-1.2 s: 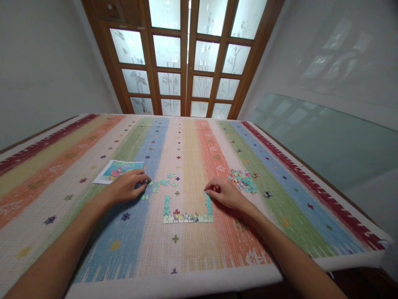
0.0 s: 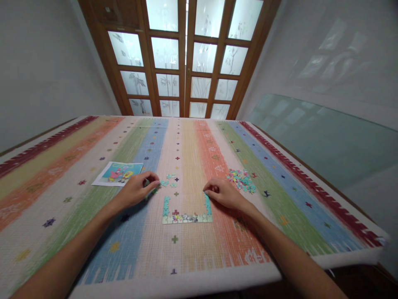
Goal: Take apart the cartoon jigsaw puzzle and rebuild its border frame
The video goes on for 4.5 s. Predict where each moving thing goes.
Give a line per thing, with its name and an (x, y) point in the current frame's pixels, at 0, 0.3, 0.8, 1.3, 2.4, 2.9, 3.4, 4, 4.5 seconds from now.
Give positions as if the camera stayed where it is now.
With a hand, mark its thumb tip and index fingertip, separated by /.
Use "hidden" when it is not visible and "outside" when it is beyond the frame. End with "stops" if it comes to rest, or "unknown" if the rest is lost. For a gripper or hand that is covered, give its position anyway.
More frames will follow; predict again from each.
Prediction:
teal puzzle edge piece: (159, 184) (167, 191) stops
left hand: (159, 182)/(158, 185) (166, 190)/(167, 192) (168, 192)/(168, 195) (169, 193)/(168, 195) (167, 206)/(166, 195) (153, 184)/(157, 180) (142, 183)/(146, 182) (146, 183)/(147, 183) (142, 199)/(142, 197)

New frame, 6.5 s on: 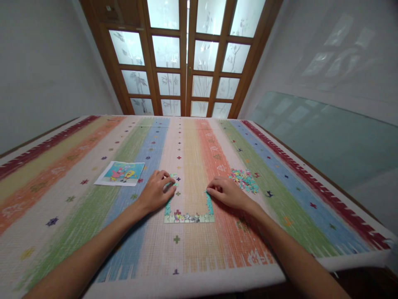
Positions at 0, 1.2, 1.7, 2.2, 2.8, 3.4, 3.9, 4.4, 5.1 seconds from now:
teal puzzle corner piece: hidden (158, 190) (157, 190) (160, 191) (166, 189) (171, 191) stops
teal puzzle edge piece: (175, 185) (175, 185) (176, 185) (188, 190) stops
left hand: (174, 186)/(174, 186) (156, 191)/(155, 190) (157, 192)/(155, 191) (156, 192)/(158, 191) (163, 190)/(163, 192) (172, 192)/(172, 194) (169, 186)/(170, 188) (147, 189)/(148, 184) (147, 187)/(146, 186)
right hand: (209, 190)/(209, 194) (207, 186)/(206, 190) (176, 189)/(179, 188) (191, 192)/(188, 191) (192, 193)/(189, 192) (191, 193)/(189, 192) (192, 193)/(189, 192) (191, 195)/(193, 193) (190, 194)/(193, 193)

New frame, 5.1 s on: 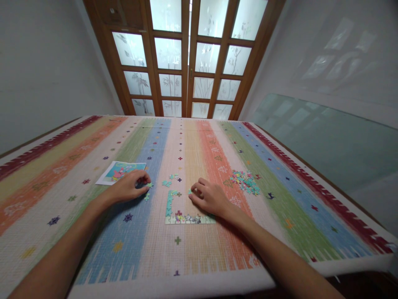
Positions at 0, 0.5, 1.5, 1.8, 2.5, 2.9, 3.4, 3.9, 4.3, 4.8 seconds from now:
teal puzzle edge piece: (147, 198) (147, 196) (176, 192) stops
teal puzzle edge piece: (149, 184) (151, 186) hidden hidden (151, 185) (152, 187) (169, 190) (182, 195) stops
left hand: (148, 187)/(147, 186) (146, 198)/(144, 193) (176, 192)/(175, 194) (175, 188)/(175, 190) (151, 187)/(151, 187) (151, 189)/(150, 188) (168, 190)/(167, 190) (183, 196)/(181, 195) (175, 189)/(177, 188) (174, 194)/(179, 195)
right hand: (191, 195)/(194, 194) (194, 194)/(194, 193) (193, 193)/(193, 192) (188, 197)/(185, 193) (181, 208)/(178, 203) (181, 208)/(178, 201) (190, 197)/(186, 190) (185, 201)/(182, 196) (184, 197)/(183, 191) (183, 197)/(182, 194)

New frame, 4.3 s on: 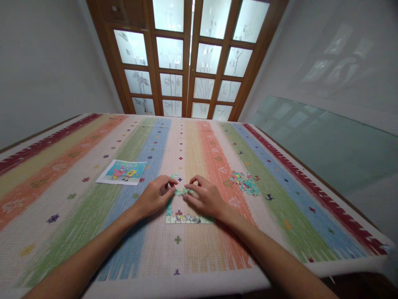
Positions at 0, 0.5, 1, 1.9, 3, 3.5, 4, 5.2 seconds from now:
teal puzzle piece: (175, 176) (175, 176) (175, 176) (175, 176) (182, 184) hidden hidden (193, 191)
left hand: (175, 189)/(178, 188) (175, 194)/(179, 194) (174, 194)/(179, 196) (170, 178)/(170, 173) (180, 181)/(180, 183) (175, 179)/(177, 177) (172, 178)/(173, 175) (184, 195)/(190, 194)
right hand: (184, 196)/(184, 191) (183, 196)/(182, 194) (183, 195)/(182, 195) (193, 187)/(192, 188) (190, 189)/(187, 189) (186, 193)/(181, 190) (191, 188)/(187, 189) (198, 195)/(197, 196)

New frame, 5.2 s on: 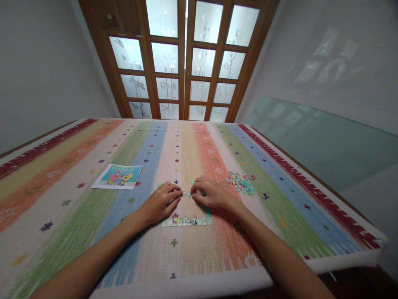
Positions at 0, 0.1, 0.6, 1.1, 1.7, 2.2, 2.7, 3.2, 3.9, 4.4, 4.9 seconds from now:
left hand: (180, 197)/(186, 196) (180, 199)/(187, 198) (182, 204)/(190, 200) (182, 205)/(191, 200) (183, 205)/(191, 200) (182, 205)/(192, 197) (174, 211)/(179, 190) (171, 229)/(178, 191) (169, 229)/(176, 190) (169, 230)/(171, 202) (162, 193)/(164, 187)
right hand: (195, 196)/(193, 198) (192, 198)/(193, 197) (190, 197)/(190, 195) (189, 196)/(186, 195) (190, 195)/(189, 197) (189, 196)/(190, 200) (190, 197)/(188, 200) (191, 196)/(189, 199) (198, 200)/(195, 191) (207, 222)/(203, 200) (203, 198)/(199, 185)

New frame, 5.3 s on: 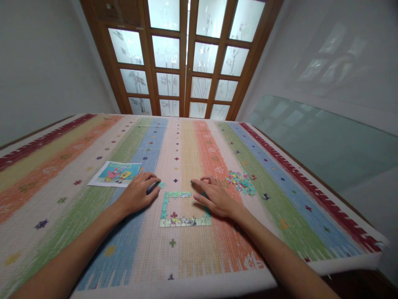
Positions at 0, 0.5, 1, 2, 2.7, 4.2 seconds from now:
teal puzzle edge piece: (192, 183) (198, 182) (198, 180) (195, 189) (192, 193) (189, 199)
teal puzzle edge piece: (162, 185) (162, 185) (162, 185) (163, 186) (164, 186) (183, 198)
left hand: (159, 188)/(160, 185) (159, 188)/(154, 187) (156, 189)/(156, 187) (163, 188)/(162, 187) (162, 188)/(163, 188) (178, 202)/(178, 199)
right hand: (195, 197)/(191, 182) (199, 194)/(196, 185) (200, 192)/(195, 180) (198, 192)/(195, 191) (195, 198)/(190, 195) (190, 199)/(188, 199)

